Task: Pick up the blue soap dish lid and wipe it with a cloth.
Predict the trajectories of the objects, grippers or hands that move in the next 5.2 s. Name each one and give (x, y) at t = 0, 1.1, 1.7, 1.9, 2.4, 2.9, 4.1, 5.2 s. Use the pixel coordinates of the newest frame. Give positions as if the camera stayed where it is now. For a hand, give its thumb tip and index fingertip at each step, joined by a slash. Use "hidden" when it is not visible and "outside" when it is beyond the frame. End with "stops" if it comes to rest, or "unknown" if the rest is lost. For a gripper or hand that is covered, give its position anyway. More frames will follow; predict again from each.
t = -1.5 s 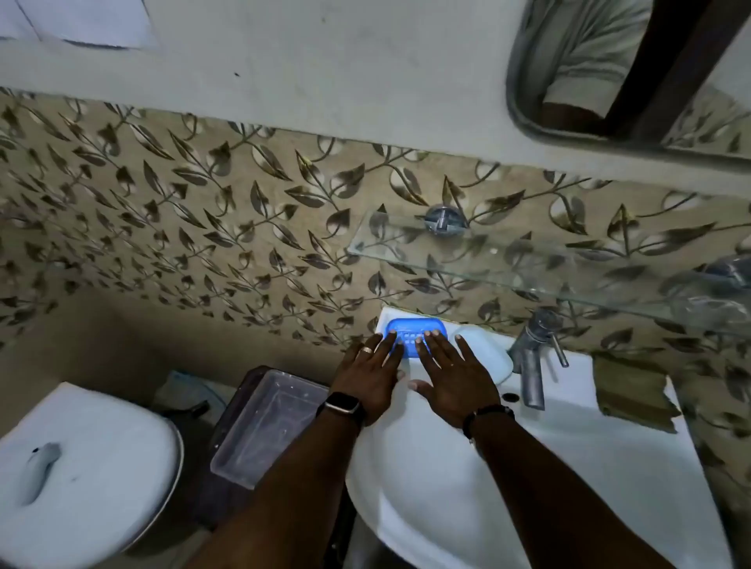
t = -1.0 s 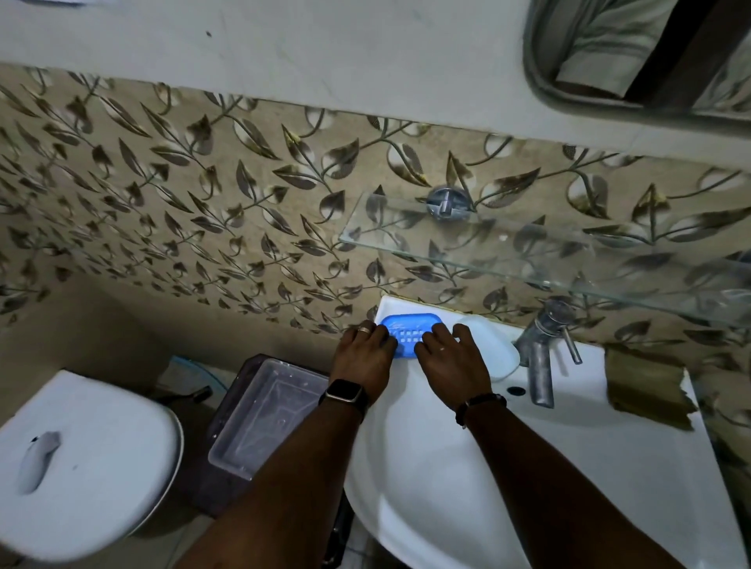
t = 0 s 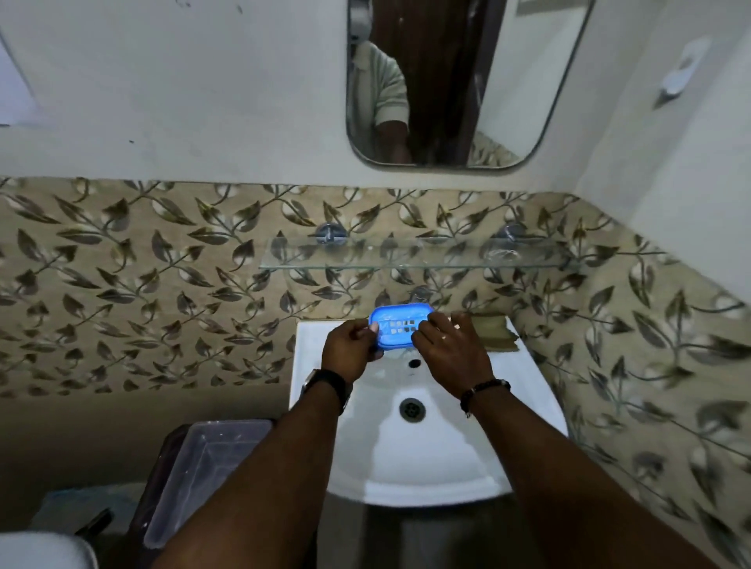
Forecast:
blue slotted soap dish lid: (400, 325) (416, 331) (433, 328) (445, 326) (431, 323) (418, 320) (414, 305) (405, 304)
olive green cloth: (493, 332) (487, 329) (496, 322) (470, 290) (446, 303) (424, 303) (427, 304) (416, 294)
left hand: (374, 326)/(373, 327) (393, 335)/(388, 332) (409, 331)/(408, 325) (423, 326)/(422, 321) (419, 324)/(418, 320) (408, 319)/(408, 313) (392, 310)/(391, 306) (382, 306)/(383, 300)
right hand: (433, 339)/(427, 344) (485, 357)/(485, 347) (522, 305)/(520, 305) (478, 307)/(473, 301) (457, 326)/(443, 314) (440, 316)/(431, 310) (440, 323)/(432, 319) (437, 300)/(428, 292)

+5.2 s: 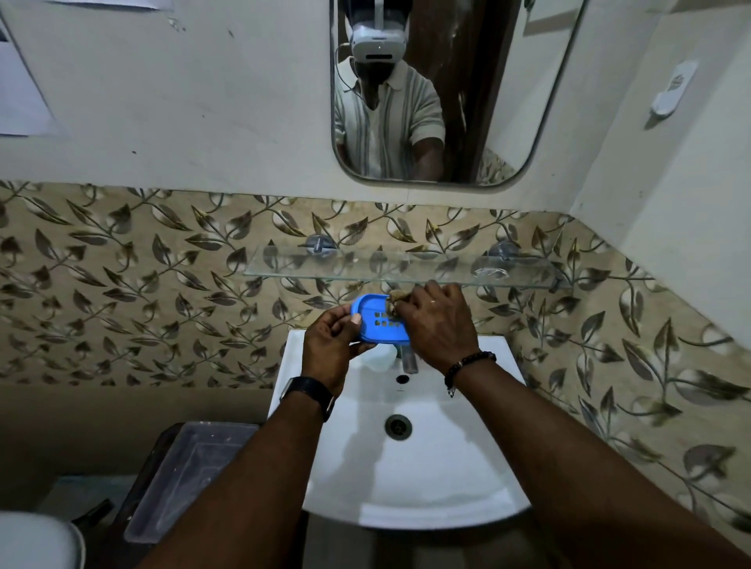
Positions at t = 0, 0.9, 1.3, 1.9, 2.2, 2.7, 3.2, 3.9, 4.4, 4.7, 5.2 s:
blue slotted soap dish lid: (380, 318) (381, 316) (380, 317) (392, 329) (400, 326) (426, 308) (422, 324) (426, 320) (398, 324) (391, 313) (412, 321)
olive green cloth: (395, 309) (396, 315) (391, 332) (410, 317) (427, 312) (461, 313) (454, 304) (408, 325) (411, 333) (413, 325) (454, 350)
left hand: (356, 319)/(357, 312) (360, 319)/(360, 314) (361, 317)/(351, 301) (393, 333)/(388, 336) (385, 326)/(383, 335) (391, 325)/(403, 330) (392, 319)/(395, 317) (388, 333)/(393, 332) (370, 331)/(375, 330) (361, 322)/(364, 320) (382, 346)/(379, 330)
right hand: (412, 315)/(405, 307) (397, 330)/(390, 328) (413, 343)/(399, 329) (426, 326)/(412, 307) (442, 322)/(429, 312) (453, 295)/(458, 299) (460, 314)/(445, 292) (419, 341)/(406, 330) (424, 346)/(415, 328) (427, 341)/(414, 320) (469, 320)/(441, 331)

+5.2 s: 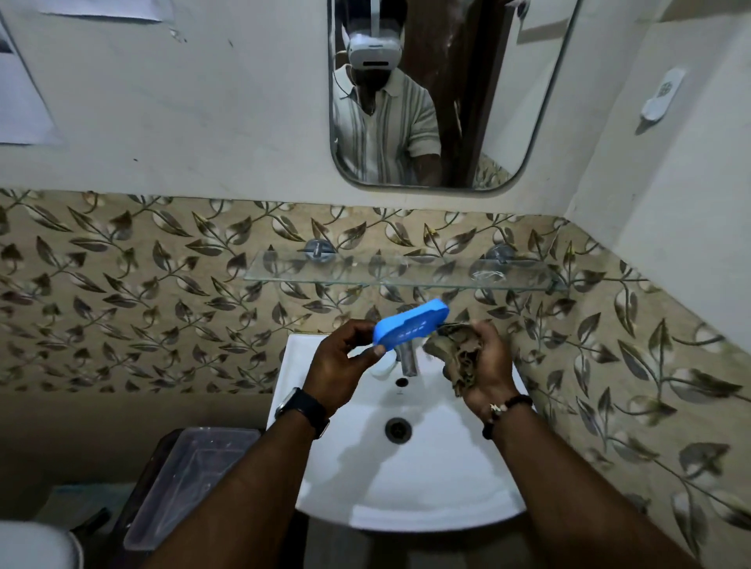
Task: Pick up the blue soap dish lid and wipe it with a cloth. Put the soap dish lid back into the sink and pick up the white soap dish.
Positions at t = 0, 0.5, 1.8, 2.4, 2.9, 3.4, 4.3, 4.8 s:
blue slotted soap dish lid: (411, 324) (410, 341) (431, 359) (432, 356) (428, 338) (329, 326) (317, 347) (316, 347)
olive green cloth: (453, 352) (451, 379) (479, 359) (482, 356) (490, 360) stops
left hand: (381, 349)/(379, 333) (366, 355)/(381, 334) (401, 364)/(395, 350) (402, 362)/(396, 348) (402, 351)/(394, 335) (305, 341)/(294, 332) (315, 362)/(293, 355) (320, 367)/(304, 349)
right hand: (467, 322)/(440, 334) (442, 344)/(433, 351) (494, 344)/(489, 340) (468, 375)/(485, 350) (460, 335)/(457, 334) (362, 319)/(360, 316) (339, 348)/(342, 344) (355, 355)/(363, 351)

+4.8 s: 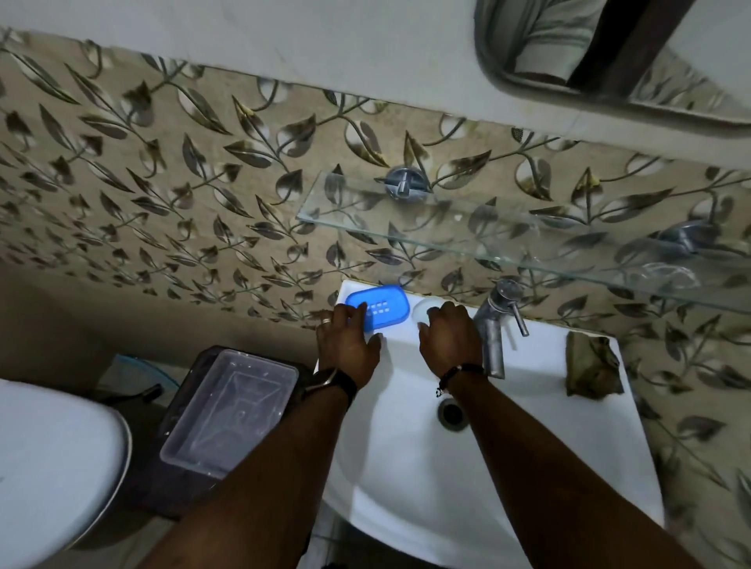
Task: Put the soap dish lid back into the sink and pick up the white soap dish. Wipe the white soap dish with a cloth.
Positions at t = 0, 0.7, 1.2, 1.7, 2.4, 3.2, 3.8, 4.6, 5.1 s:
white soap dish: (427, 311) (442, 310) (444, 311) (474, 352) (545, 349) (498, 366) (508, 385) (532, 383) (496, 375)
olive green cloth: (593, 366) (593, 366) (593, 366) (593, 366) (593, 366) (593, 366) (582, 359) (605, 331) (473, 339)
left hand: (378, 336)/(361, 307) (420, 332)/(426, 330) (408, 340)/(417, 331) (450, 367)/(462, 351) (511, 365)/(543, 345) (455, 355)/(459, 353) (463, 381)/(470, 384) (486, 379)/(491, 380) (469, 371)/(472, 373)
right hand: (424, 329)/(433, 325) (447, 340)/(440, 339) (452, 353)/(446, 354) (470, 377)/(462, 386) (525, 373)/(516, 379) (544, 397)/(537, 375) (598, 380)/(603, 355) (634, 342)/(631, 346) (520, 381)/(489, 364)

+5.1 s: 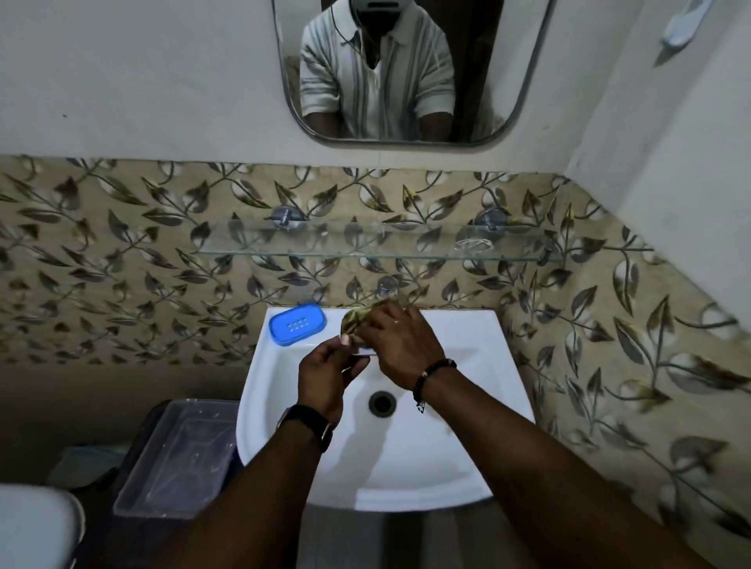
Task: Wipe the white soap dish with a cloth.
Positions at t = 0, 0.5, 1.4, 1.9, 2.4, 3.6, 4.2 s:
white soap dish: (366, 338) (366, 314) (336, 317) (330, 312) (357, 338) (374, 289) (365, 320)
olive green cloth: (357, 321) (353, 323) (334, 315) (324, 334) (366, 312) (379, 345) (392, 283)
left hand: (348, 341)/(355, 344) (336, 332)/(347, 336) (316, 331)/(326, 337) (307, 320)/(320, 329) (325, 319)/(329, 328) (347, 319)/(358, 333) (339, 317)/(342, 325)
right hand: (377, 335)/(360, 332) (345, 347)/(335, 338) (352, 326)/(347, 322) (337, 345)/(340, 340) (359, 331)/(351, 314) (398, 293)/(393, 287) (395, 296)/(396, 287)

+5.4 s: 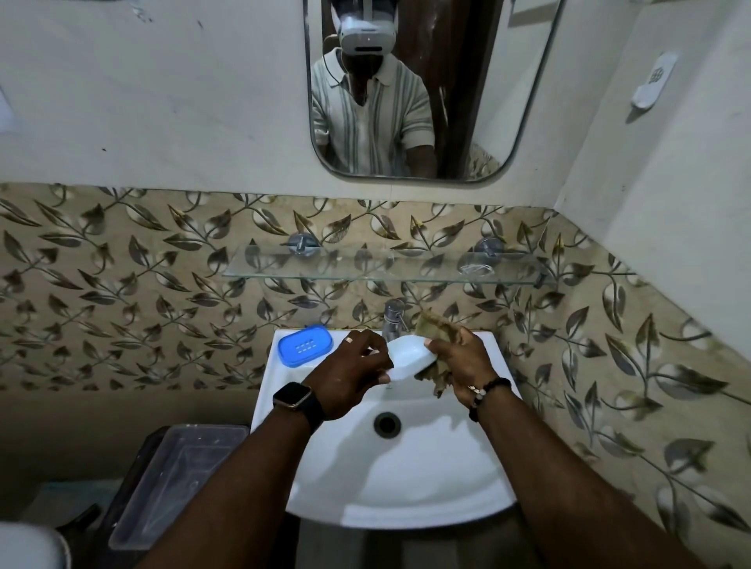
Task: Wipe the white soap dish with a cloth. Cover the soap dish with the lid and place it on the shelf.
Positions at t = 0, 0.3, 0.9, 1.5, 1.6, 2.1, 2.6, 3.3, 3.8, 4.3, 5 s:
white soap dish: (406, 357) (407, 353) (395, 353) (402, 358) (405, 359) (412, 363) (410, 367) (399, 352) (315, 364) (251, 389) (256, 383)
olive green cloth: (438, 348) (442, 353) (440, 364) (464, 355) (465, 349) (472, 347) (470, 344) (479, 348) stops
left hand: (385, 374)/(385, 370) (390, 359)/(390, 339) (364, 347)/(364, 339) (370, 352)/(373, 343) (373, 354)/(375, 345) (380, 358)/(383, 348) (377, 363)/(380, 352) (366, 353)/(366, 342) (286, 371)/(285, 360) (216, 397)/(218, 386) (223, 386)/(227, 378)
right hand: (426, 343)/(430, 333) (432, 354)/(438, 335) (435, 357)/(442, 361) (476, 353)/(466, 335) (478, 348)/(472, 325) (459, 369)/(466, 343) (459, 364)/(467, 338) (438, 334)/(433, 319) (340, 345)/(333, 331) (316, 357)/(300, 330) (323, 363)/(311, 359)

